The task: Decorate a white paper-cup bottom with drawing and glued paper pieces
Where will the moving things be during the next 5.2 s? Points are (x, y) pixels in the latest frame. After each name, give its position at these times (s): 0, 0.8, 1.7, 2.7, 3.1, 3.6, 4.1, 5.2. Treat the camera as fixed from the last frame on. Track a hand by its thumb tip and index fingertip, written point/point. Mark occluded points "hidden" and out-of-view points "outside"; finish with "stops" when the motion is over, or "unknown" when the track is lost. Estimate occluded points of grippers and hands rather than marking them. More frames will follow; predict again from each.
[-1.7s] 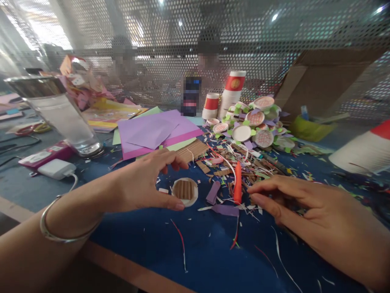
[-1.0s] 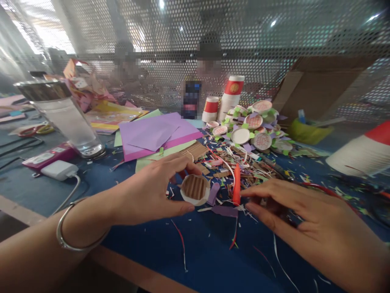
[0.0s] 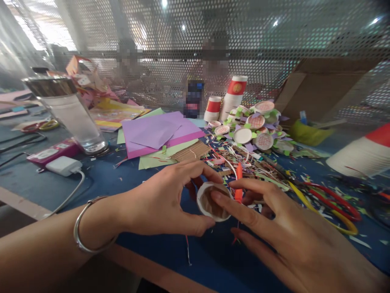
small corrugated cardboard piece: (213, 201) (208, 200) (223, 197) (207, 182) (207, 197) (213, 211) stops
white paper-cup bottom with ragged edge: (214, 202) (207, 200) (221, 196) (208, 183) (208, 197) (215, 217) stops
smooth white paper-cup bottom: hidden hidden hidden (245, 178) (247, 180) (238, 196) (194, 178) hidden
left hand: (211, 224)/(221, 188) (205, 217)/(214, 185) (234, 222)/(226, 183) (216, 197)/(217, 174) (209, 214)/(215, 191) (228, 192)/(232, 185) (192, 169)/(194, 170) (215, 187)/(216, 187)
right hand: (250, 220)/(217, 196) (245, 217)/(227, 185) (238, 212)/(227, 185) (257, 184)/(244, 168) (262, 185)/(263, 202) (254, 206)/(238, 179) (253, 195)/(243, 184) (253, 201)/(240, 196)

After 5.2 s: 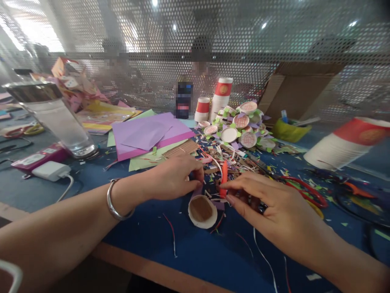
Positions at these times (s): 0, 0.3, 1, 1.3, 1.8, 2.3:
small corrugated cardboard piece: (201, 209) (201, 209) (198, 209) (198, 209) (197, 199) (209, 181)
purple paper strip: (198, 189) (197, 188) (201, 168) (202, 174) (202, 154) hidden
left hand: (201, 185)/(202, 185) (197, 184)/(197, 185) (199, 168)/(204, 164) (203, 168)/(202, 173) (197, 161)/(200, 166) (217, 176)/(212, 173)
right hand: (232, 195)/(221, 192) (231, 195)/(221, 193) (221, 213)/(208, 210) (211, 213)/(200, 203) (214, 211)/(200, 202) (222, 199)/(212, 188)

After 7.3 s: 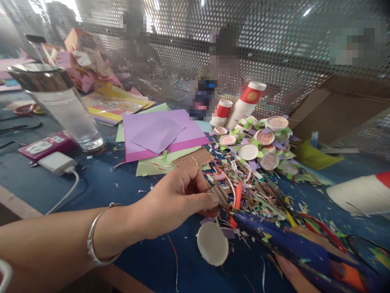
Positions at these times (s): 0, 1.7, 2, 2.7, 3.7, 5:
small corrugated cardboard piece: (218, 196) (213, 178) (214, 181) (213, 180) (210, 181) (218, 204)
purple paper strip: hidden (206, 212) (206, 212) (206, 212) (230, 209) (222, 236)
blue hot glue gun with orange trigger: hidden (378, 229) (361, 230) hidden (338, 245) (338, 245)
left hand: (224, 197)/(203, 193) (219, 178)/(198, 176) (216, 176)/(198, 180) (213, 176)/(198, 180) (213, 175)/(199, 178) (230, 205)/(212, 202)

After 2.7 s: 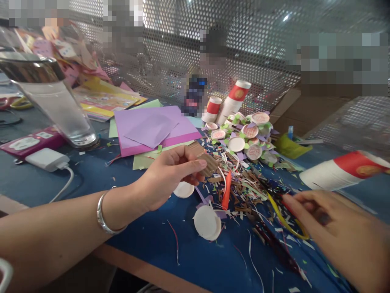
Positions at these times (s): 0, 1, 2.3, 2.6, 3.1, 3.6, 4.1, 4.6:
small corrugated cardboard piece: (208, 165) (205, 167) (212, 185) (209, 185) (207, 179) (208, 180) (207, 183) (205, 184)
purple paper strip: (201, 196) (222, 189) (215, 210) (213, 215) (211, 201) stops
left hand: (208, 162)/(194, 166) (207, 162)/(195, 165) (223, 183)/(207, 184) (228, 195)/(208, 188) (219, 186)/(204, 178) (220, 188)/(207, 179) (219, 193)/(210, 182) (218, 195)/(211, 185)
right hand: (283, 200)/(294, 205) (233, 194)/(224, 192) (238, 213)/(217, 209) (237, 212)/(215, 209) (222, 198)/(224, 187) (217, 197)/(220, 189) (217, 200)/(219, 192) (214, 201)/(217, 193)

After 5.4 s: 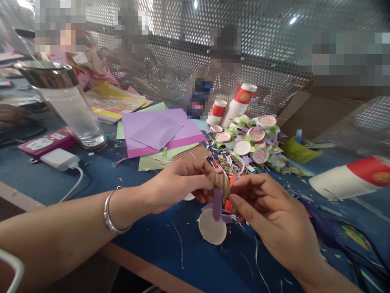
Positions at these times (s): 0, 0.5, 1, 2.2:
small corrugated cardboard piece: (219, 184) (220, 191) (218, 204) (228, 192)
purple paper strip: (218, 204) (209, 216) (206, 212) (216, 180)
left hand: (217, 186)/(216, 188) (240, 201)/(233, 206) (233, 186)/(228, 203) (235, 217)/(242, 178)
right hand: (230, 196)/(233, 189) (226, 203)/(228, 192) (225, 209)/(224, 187) (232, 204)/(233, 184)

